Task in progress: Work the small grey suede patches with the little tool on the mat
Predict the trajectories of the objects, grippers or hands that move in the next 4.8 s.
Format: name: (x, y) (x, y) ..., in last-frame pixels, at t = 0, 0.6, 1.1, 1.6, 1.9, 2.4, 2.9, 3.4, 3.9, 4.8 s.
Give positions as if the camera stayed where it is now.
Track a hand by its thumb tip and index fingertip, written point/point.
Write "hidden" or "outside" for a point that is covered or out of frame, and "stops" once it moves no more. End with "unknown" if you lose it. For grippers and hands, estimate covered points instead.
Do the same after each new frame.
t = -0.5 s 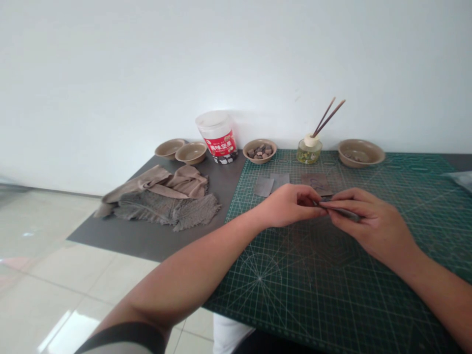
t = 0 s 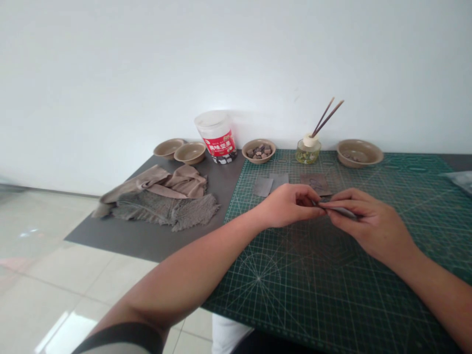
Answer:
small brown stone-like piece: (318, 205) (318, 206) (319, 203) (316, 205) (319, 204) (317, 209) (316, 203) (321, 205) (322, 209) (325, 211)
left hand: (328, 217)/(322, 208) (325, 219)/(324, 209) (327, 215)/(323, 206) (327, 219)/(322, 211) (327, 217)/(323, 209) (327, 221)/(323, 212) (324, 217)/(319, 208) (329, 218)/(324, 210) (331, 224)/(322, 213) (334, 227)/(326, 217)

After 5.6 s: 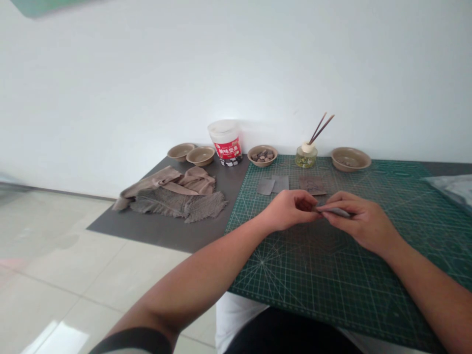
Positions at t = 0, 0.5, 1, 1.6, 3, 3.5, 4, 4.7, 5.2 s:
grey sandpaper-like patch: (334, 210) (333, 215) (333, 203) (321, 203) (318, 193) (318, 197) (322, 189) (318, 198) (323, 194)
small brown stone-like piece: (315, 208) (316, 211) (314, 201) (312, 197) (311, 194) (313, 195) (313, 193) stops
left hand: (326, 219)/(318, 210) (322, 224)/(320, 214) (318, 210)/(312, 204) (316, 204)/(310, 207) (315, 201)/(306, 203) (316, 202)/(308, 205) (317, 200)/(309, 198) (316, 199)/(305, 200) (318, 200)/(312, 189)
right hand: (325, 215)/(318, 211) (324, 218)/(316, 215) (324, 207)/(318, 195) (325, 210)/(314, 196) (328, 208)/(313, 191) (327, 207)/(314, 192) (332, 205)/(318, 187) (326, 202)/(315, 190) (332, 197)/(323, 183)

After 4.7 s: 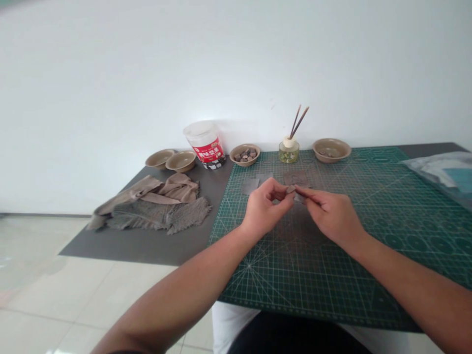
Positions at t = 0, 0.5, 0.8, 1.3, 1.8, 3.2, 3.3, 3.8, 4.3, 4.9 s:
left hand: (296, 196)/(287, 199) (298, 197)/(292, 186) (297, 196)/(291, 198) (296, 199)/(290, 203) (297, 196)/(290, 199) (295, 197)/(288, 200) (295, 195)/(287, 199) (295, 199)/(286, 205) (294, 201)/(286, 204) (296, 206)/(290, 209)
right hand: (308, 198)/(296, 187) (312, 192)/(303, 179) (311, 201)/(296, 185) (308, 204)/(291, 187) (310, 200)/(296, 182) (306, 203)/(293, 186) (308, 198)/(296, 185) (309, 206)/(293, 190) (310, 206)/(292, 190) (307, 215)/(287, 197)

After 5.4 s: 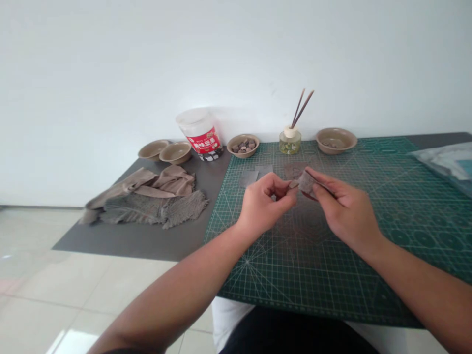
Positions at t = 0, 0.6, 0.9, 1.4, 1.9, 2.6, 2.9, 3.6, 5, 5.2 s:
grey sandpaper-like patch: (307, 184) (304, 187) (308, 206) (310, 221) (309, 228) (307, 221) (304, 223) stops
small brown stone-like piece: (294, 184) (288, 179) (274, 170) (296, 190) (310, 210) (313, 224) (313, 221) (309, 224) (307, 224) (309, 218)
left hand: (297, 191)/(287, 195) (292, 186)/(283, 189) (279, 176)/(272, 178) (299, 196)/(299, 190) (316, 220)/(311, 211) (304, 231)/(299, 220) (305, 230)/(298, 221) (300, 227)/(296, 220) stops
right hand: (316, 187)/(307, 170) (311, 189)/(302, 178) (310, 204)/(310, 198) (315, 214)/(306, 209) (315, 219)/(311, 213) (315, 231)/(314, 236) (315, 228)/(314, 232) (310, 230)/(309, 233) (311, 230)/(312, 233) (311, 226)/(312, 227)

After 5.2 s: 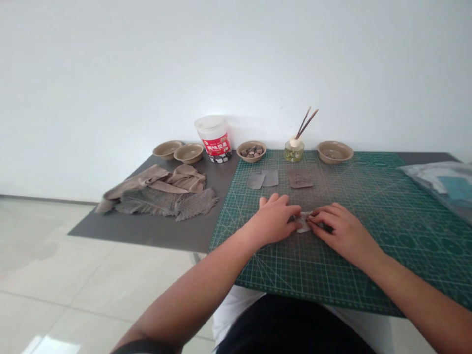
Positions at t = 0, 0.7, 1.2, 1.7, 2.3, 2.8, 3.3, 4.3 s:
small brown stone-like piece: (309, 218) (310, 218) (316, 223) (307, 218) (312, 214) (309, 215) (309, 220) (304, 204)
left hand: (300, 226)/(297, 220) (301, 227)/(297, 220) (301, 227)/(298, 221) (302, 226)/(297, 220) (300, 226)/(297, 220) (300, 226)/(297, 220) (299, 227)/(297, 219) (305, 209)/(305, 206)
right hand: (311, 225)/(312, 226) (312, 227)/(312, 230) (314, 230)/(315, 231) (308, 224)/(309, 227) (311, 221)/(316, 224) (310, 223)/(313, 226) (311, 227)/(312, 229) (312, 218)/(310, 201)

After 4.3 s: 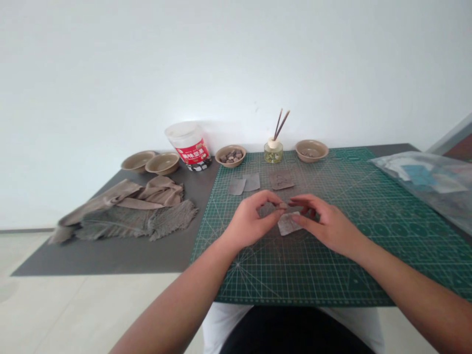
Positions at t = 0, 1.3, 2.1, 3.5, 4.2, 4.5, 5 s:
grey sandpaper-like patch: (290, 223) (305, 176) hidden hidden hidden hidden hidden
small brown stone-like piece: (283, 206) hidden (280, 179) (275, 189) stops
brown-stained grey patch: (282, 181) (282, 181) (293, 184) (290, 189) (291, 190) stops
left hand: (284, 212)/(284, 209) (278, 215)/(283, 209) (284, 183)/(279, 182) (281, 198)/(279, 191) stops
right hand: (293, 220)/(290, 203) (296, 185)/(296, 176) (288, 184)/(292, 184) (282, 194)/(279, 194) (283, 195)/(278, 193) stops

